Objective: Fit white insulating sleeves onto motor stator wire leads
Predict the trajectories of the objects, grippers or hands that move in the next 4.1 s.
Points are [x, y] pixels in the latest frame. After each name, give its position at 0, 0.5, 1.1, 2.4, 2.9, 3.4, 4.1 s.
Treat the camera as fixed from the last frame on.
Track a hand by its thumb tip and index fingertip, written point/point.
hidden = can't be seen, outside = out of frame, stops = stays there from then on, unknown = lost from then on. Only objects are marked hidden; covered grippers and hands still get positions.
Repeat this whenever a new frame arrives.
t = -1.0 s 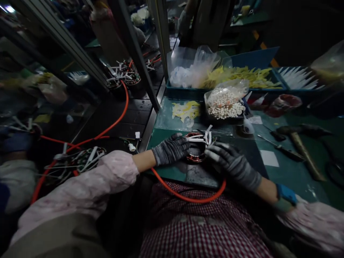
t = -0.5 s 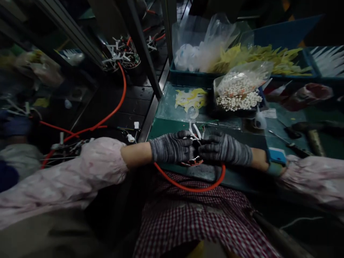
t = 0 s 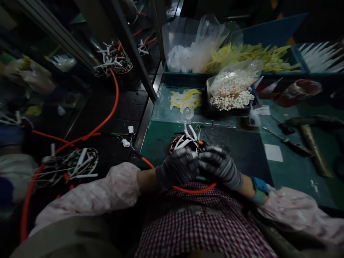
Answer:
curved green circuit board: hidden hidden [208, 151] hidden [222, 159] [206, 149] [214, 146]
left hand: [195, 172]/[197, 172] [204, 152]/[204, 134] [206, 140]/[209, 136] [215, 173]/[213, 157] [201, 188]/[207, 171] [193, 117]/[187, 114] [184, 148]/[192, 141]
right hand: [201, 163]/[192, 163] [225, 165]/[221, 152] [216, 153]/[215, 147] [220, 171]/[218, 167] [220, 158]/[226, 157] [202, 157]/[204, 148] [213, 151]/[212, 146]

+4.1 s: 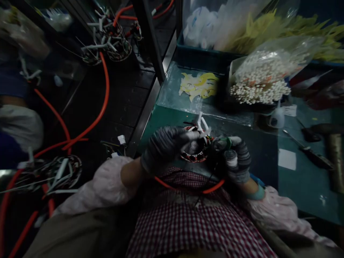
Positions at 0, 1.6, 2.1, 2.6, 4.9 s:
motor stator with white sleeves and orange cable: [194, 144] [196, 151] [191, 153] [191, 152] [207, 143]
curved green circuit board: [225, 143] hidden hidden hidden [202, 155]
left hand: [191, 142]/[201, 135] [189, 166]/[194, 136] [180, 168]/[181, 138] [180, 169]/[180, 140] [204, 159]/[202, 126]
right hand: [223, 149]/[221, 143] [193, 167]/[187, 162] [187, 167]/[179, 164] [190, 171]/[181, 167] [211, 156]/[203, 149]

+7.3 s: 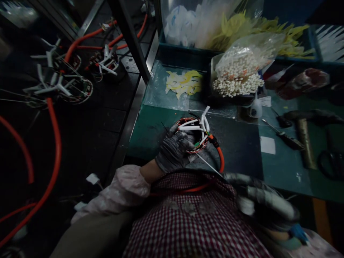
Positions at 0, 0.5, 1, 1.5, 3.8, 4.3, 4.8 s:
motor stator with white sleeves and orange cable: [192, 135] [191, 135] [192, 134] [189, 135] [183, 135] stops
curved green circuit board: [197, 144] [197, 143] hidden hidden [193, 137] stops
left hand: [197, 153]/[193, 148] [197, 154]/[193, 149] [197, 153]/[195, 148] [196, 153]/[193, 150] [182, 147]/[183, 145] [187, 152]/[183, 146] [185, 153]/[182, 146]
right hand: [240, 184]/[218, 178] [205, 167]/[202, 163] [197, 138]/[193, 139] [200, 145]/[200, 143] [251, 99]/[259, 106] [221, 165]/[228, 175] [207, 182]/[194, 180]

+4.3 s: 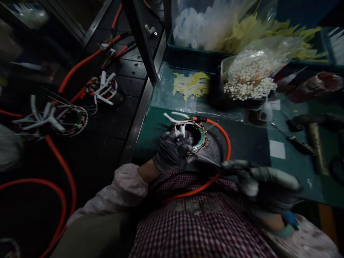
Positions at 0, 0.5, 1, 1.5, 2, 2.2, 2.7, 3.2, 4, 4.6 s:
motor stator with white sleeves and orange cable: [191, 138] [191, 137] [189, 137] [189, 137] [190, 138] [191, 138] [190, 137] [190, 138] [189, 136] [195, 151]
small white glue bottle: [266, 113] [266, 113] [266, 113] [266, 113] [266, 113] [266, 113] [266, 113] [266, 113] [237, 145] [212, 174]
curved green circuit board: [201, 140] [201, 140] hidden hidden hidden [203, 134] [202, 132] [201, 140] [198, 142] hidden
left hand: [195, 155]/[190, 148] [193, 155]/[190, 148] [192, 154]/[191, 148] [192, 155]/[188, 148] [192, 155]/[189, 148] [193, 155]/[189, 149] [192, 155]/[187, 148] [193, 156]/[190, 149] [186, 130]/[181, 123] [193, 153]/[195, 139]
right hand: [233, 170]/[241, 181] [218, 187]/[203, 184] [196, 143]/[194, 133] [194, 143]/[191, 143] [194, 148]/[195, 147] [198, 151]/[197, 151] [197, 148]/[196, 147] [195, 159]/[191, 158] unknown

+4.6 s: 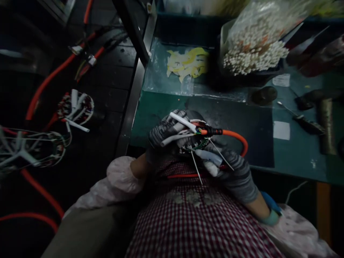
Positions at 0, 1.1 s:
motor stator with white sleeves and orange cable: [191, 135] [220, 126]
small white glue bottle: [209, 157] [241, 137]
left hand: [188, 137]/[191, 122] [225, 114]/[222, 110]
right hand: [204, 159]/[201, 147] [226, 140]/[231, 131]

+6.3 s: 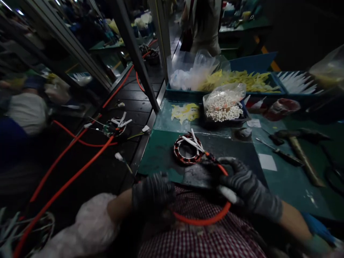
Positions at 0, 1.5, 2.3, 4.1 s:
motor stator with white sleeves and orange cable: [188, 149] [185, 158] stops
curved green circuit board: hidden hidden [226, 169] [215, 148]
right hand: [220, 185]/[217, 183] [218, 172]/[212, 165] [221, 167]/[226, 164] [214, 148]/[206, 152]

